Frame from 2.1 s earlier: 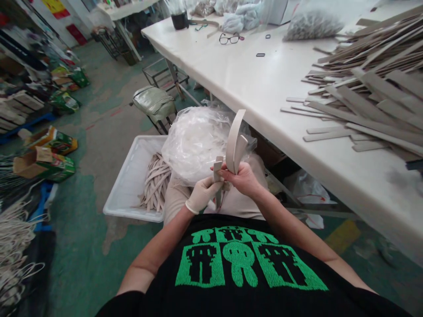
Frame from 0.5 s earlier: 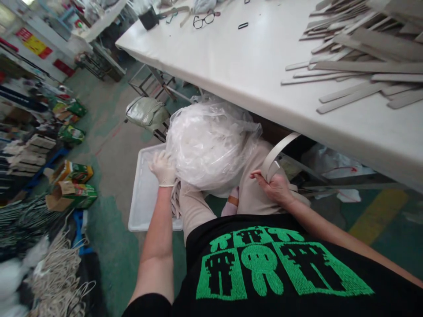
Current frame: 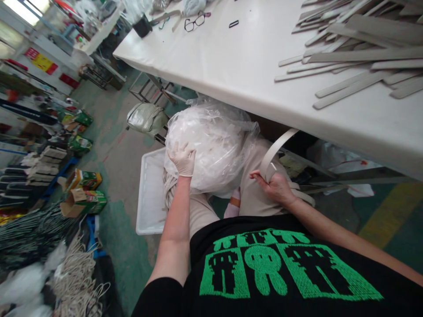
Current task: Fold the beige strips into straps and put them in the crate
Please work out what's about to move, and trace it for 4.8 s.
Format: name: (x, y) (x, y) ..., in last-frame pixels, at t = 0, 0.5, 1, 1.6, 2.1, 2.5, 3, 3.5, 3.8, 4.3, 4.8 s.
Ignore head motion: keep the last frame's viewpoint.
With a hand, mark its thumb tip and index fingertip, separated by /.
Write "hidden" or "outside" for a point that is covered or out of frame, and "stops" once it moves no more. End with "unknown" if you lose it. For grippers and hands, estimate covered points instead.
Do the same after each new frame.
beige strip: (272, 153) (251, 157) (215, 155) (214, 141) (246, 114) (236, 121) (218, 192) (206, 200) (200, 207) (205, 224) (204, 218)
beige strip: (271, 171) (258, 150) (216, 166) (221, 143) (254, 110) (242, 115) (210, 185) (220, 194) (219, 204) (221, 223) (223, 215)
clear plastic sleeve: hidden (199, 176) (203, 178) (209, 168) (228, 169) (228, 184) (91, 222) (185, 213) (179, 214) (176, 217) (179, 214)
left hand: (194, 151)/(195, 154) (196, 189)/(198, 188) (205, 190)/(207, 186) (219, 174)/(216, 166) (228, 199)/(232, 192) (241, 220)/(244, 225) (91, 249)/(89, 244) (177, 210)/(179, 208) (171, 211)/(173, 211) (168, 213)/(169, 210) (172, 213)/(173, 205)
right hand: (254, 176)/(250, 176) (237, 173)/(234, 176) (208, 177)/(213, 177) (212, 167)/(219, 169) (231, 137)/(235, 138) (221, 139)/(226, 143) (212, 201)/(211, 201) (214, 209)/(215, 210) (215, 218)/(221, 222) (215, 231)/(224, 235) (220, 223)/(227, 227)

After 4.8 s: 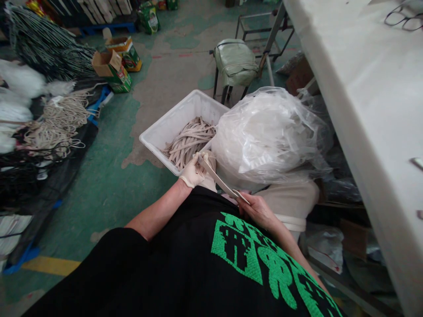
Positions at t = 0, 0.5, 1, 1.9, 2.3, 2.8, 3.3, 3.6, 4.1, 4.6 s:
beige strip: (221, 183) (224, 183) (228, 181) (230, 172) (231, 173) (245, 178) (248, 182) (251, 186) (251, 191) (242, 215)
beige strip: (242, 197) (242, 199) (251, 188) (252, 181) (254, 182) (274, 189) (274, 187) (274, 190) (269, 203) (314, 212)
clear plastic sleeve: (201, 161) (204, 161) (205, 160) (214, 159) (213, 165) (220, 162) (227, 162) (228, 168) (228, 169) (217, 170)
left hand: (198, 155)/(203, 151) (199, 155)/(205, 152) (211, 163)/(217, 162) (230, 166)/(235, 169) (240, 173)/(244, 175) (244, 171)/(249, 174) (249, 176)/(253, 178) (248, 177)/(258, 179) (242, 180)/(252, 187) (206, 147)/(209, 141)
right hand: (236, 199)/(233, 206) (237, 199)/(235, 206) (240, 190)/(234, 179) (249, 187)/(243, 172) (250, 187)/(245, 172) (261, 190)/(257, 175) (260, 188)/(252, 177) (266, 189)/(256, 187) (256, 196)/(247, 191) (296, 215)/(278, 213)

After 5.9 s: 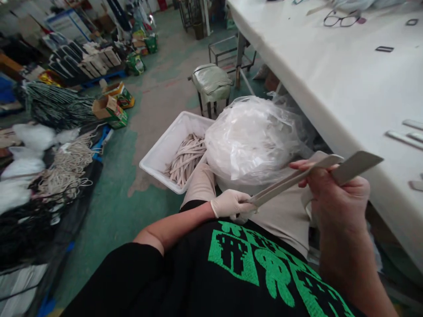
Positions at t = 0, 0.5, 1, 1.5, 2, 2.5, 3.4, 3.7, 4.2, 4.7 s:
beige strip: (276, 187) (216, 186) hidden hidden hidden hidden hidden hidden hidden hidden
beige strip: (354, 167) (316, 176) (293, 202) (290, 203) (284, 183) (241, 169) (276, 129) (273, 134) (244, 183) (225, 194)
clear plastic sleeve: (254, 201) (201, 189) hidden hidden hidden hidden hidden hidden hidden hidden
clear plastic sleeve: hidden hidden hidden (235, 164) (257, 177) (235, 164) (246, 168) (240, 171) (149, 147) (215, 177)
left hand: (259, 207)/(256, 210) (167, 172)/(175, 166) unknown
right hand: (310, 166)/(306, 175) (295, 170)/(283, 170) (284, 198)/(277, 198) (283, 197)/(276, 196) (273, 180)/(264, 184) (236, 175)/(235, 177) (260, 138)/(263, 140) (259, 141)/(260, 143) (233, 187)/(230, 194) (215, 200)/(215, 210)

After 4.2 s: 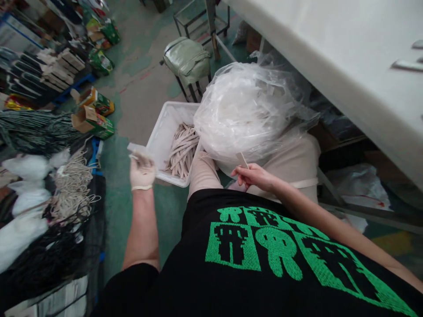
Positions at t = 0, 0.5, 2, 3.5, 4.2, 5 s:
beige strip: (243, 162) (227, 178) (224, 171) (224, 170) (217, 171) (207, 166)
clear plastic sleeve: (137, 151) (213, 164) (208, 162) (205, 162) (196, 163) (184, 163)
left hand: (132, 160)/(134, 155) (206, 158)/(211, 158) (216, 162)/(220, 162) (215, 162)/(221, 157) unknown
right hand: (233, 169)/(233, 177) (218, 187)/(220, 196) (218, 181)/(220, 190) (218, 179)/(219, 189) (214, 179)/(216, 187) (217, 171)/(213, 160)

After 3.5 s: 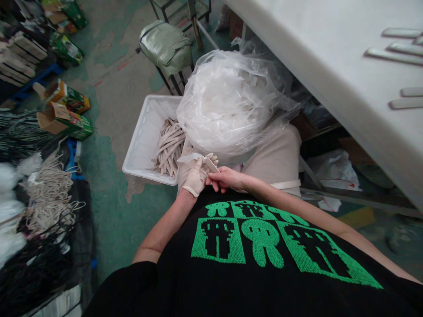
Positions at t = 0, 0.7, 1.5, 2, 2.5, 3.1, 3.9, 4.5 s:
beige strip: (211, 166) (203, 167) (191, 163) (206, 165) (208, 168) (219, 167) (227, 169) (233, 188)
clear plastic sleeve: (190, 158) (181, 160) (167, 162) (169, 164) (183, 168) (182, 163) (194, 165) (207, 178)
right hand: (204, 175)/(206, 185) (200, 176)/(203, 183) (202, 167)/(198, 156) (213, 168)/(208, 152) (216, 174)/(211, 160) (231, 173)/(223, 159) (234, 171)/(226, 171) (248, 168)/(247, 174)

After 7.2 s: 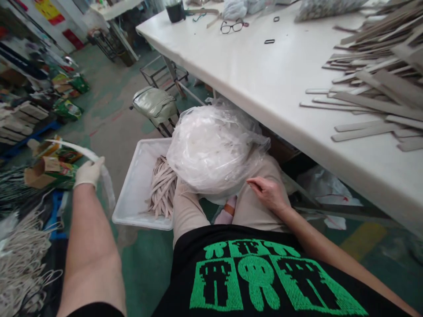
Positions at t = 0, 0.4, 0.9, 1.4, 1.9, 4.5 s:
clear plastic sleeve: hidden hidden hidden (222, 184) (223, 175) hidden
left hand: (108, 155)/(98, 159) (210, 145)/(205, 137) (205, 145)/(205, 149) (209, 186)/(211, 189) (221, 202)/(221, 207) unknown
right hand: (252, 183)/(247, 183) (253, 180)/(248, 179) (254, 179)/(248, 178) (241, 182)/(238, 183) (214, 181)/(217, 185) outside

